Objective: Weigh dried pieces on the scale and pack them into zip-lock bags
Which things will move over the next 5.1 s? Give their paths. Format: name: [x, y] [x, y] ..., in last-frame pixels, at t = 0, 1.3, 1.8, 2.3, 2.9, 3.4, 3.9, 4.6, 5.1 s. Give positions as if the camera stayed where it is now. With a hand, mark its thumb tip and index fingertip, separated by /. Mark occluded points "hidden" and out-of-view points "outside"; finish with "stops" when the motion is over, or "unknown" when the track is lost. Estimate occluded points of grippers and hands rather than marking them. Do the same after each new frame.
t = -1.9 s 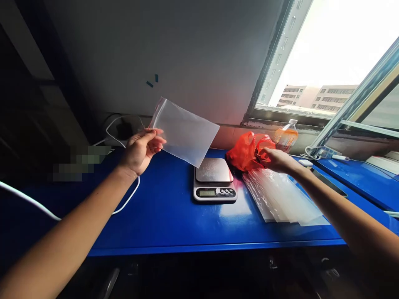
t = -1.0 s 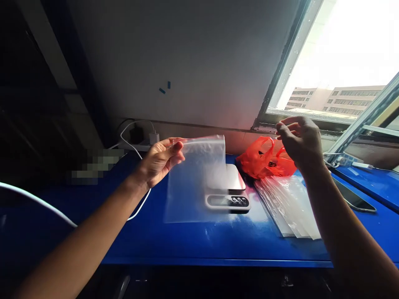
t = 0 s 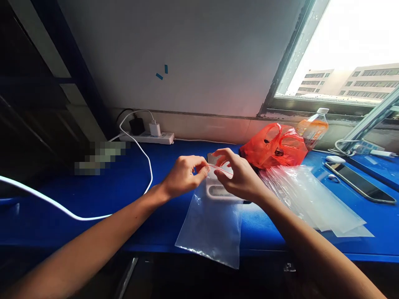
clear zip-lock bag: [211, 218] [207, 220] [199, 216] [205, 210] [204, 208] [200, 193] [201, 200] [205, 211] [209, 219]
left hand: [209, 169]/[210, 174] [203, 179]/[195, 187] [200, 170]/[194, 177] [205, 169]/[203, 172] [207, 171]/[207, 173] [198, 160]/[197, 162] [203, 167]/[202, 167] [208, 173]/[207, 173] [211, 176]/[208, 179]
right hand: [219, 173]/[214, 158] [212, 176]/[209, 172] [212, 176]/[206, 165] [218, 172]/[213, 163] [223, 175]/[218, 172] [231, 165]/[227, 162] [228, 166]/[228, 158] [222, 174]/[215, 165] [218, 177]/[212, 168]

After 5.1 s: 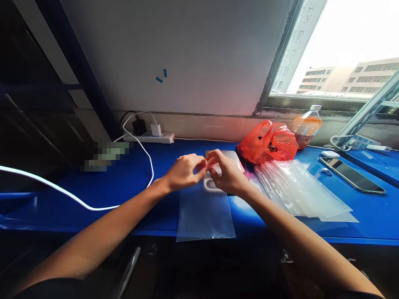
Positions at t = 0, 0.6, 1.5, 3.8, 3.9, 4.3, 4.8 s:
clear zip-lock bag: [204, 208] [204, 198] [200, 197] hidden hidden hidden hidden
left hand: [206, 170]/[204, 173] [204, 165]/[204, 166] [202, 162]/[199, 165] [191, 164]/[199, 159] [191, 165]/[200, 159] [191, 165]/[202, 159] [196, 154]/[202, 154]
right hand: [213, 171]/[207, 162] [215, 164]/[216, 154] [215, 160]/[219, 151] [329, 159]/[326, 159] unknown

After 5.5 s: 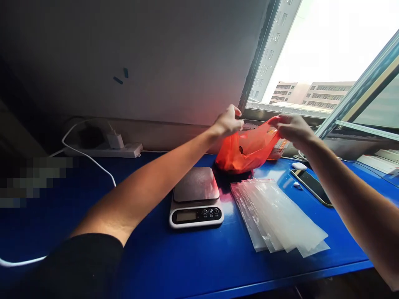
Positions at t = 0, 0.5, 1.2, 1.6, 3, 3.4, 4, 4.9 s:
red plastic bag: [246, 150] [254, 163] [254, 171] [249, 168] hidden hidden [242, 178] [242, 178]
handful of dried pieces: hidden hidden hidden hidden hidden hidden [255, 145] [207, 162]
left hand: [241, 125]/[241, 117] [247, 139]/[243, 118] [247, 157]/[246, 145] unknown
right hand: [272, 127]/[265, 127] [281, 137]/[277, 129] [256, 156]/[253, 156] [256, 162]/[255, 164] unknown

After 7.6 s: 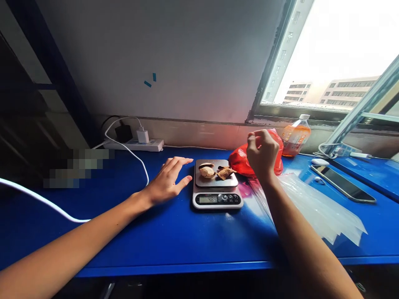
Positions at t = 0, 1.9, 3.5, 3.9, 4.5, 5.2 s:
right hand: [251, 136]/[249, 139] [256, 149]/[256, 143] unknown

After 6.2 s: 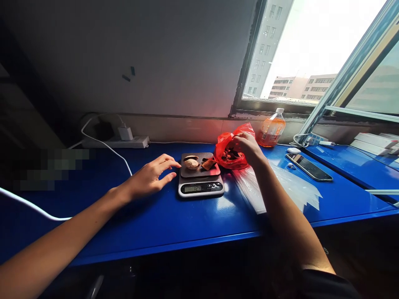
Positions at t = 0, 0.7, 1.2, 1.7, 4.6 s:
dark dried piece: hidden [237, 130] [229, 128] hidden hidden
brown dried peel piece: [209, 164] [209, 164] [209, 164] [209, 164] [247, 128]
right hand: [233, 141]/[232, 143] [241, 131]/[247, 124] [229, 130]/[233, 119] [242, 142]/[242, 140] [247, 132]/[253, 129]

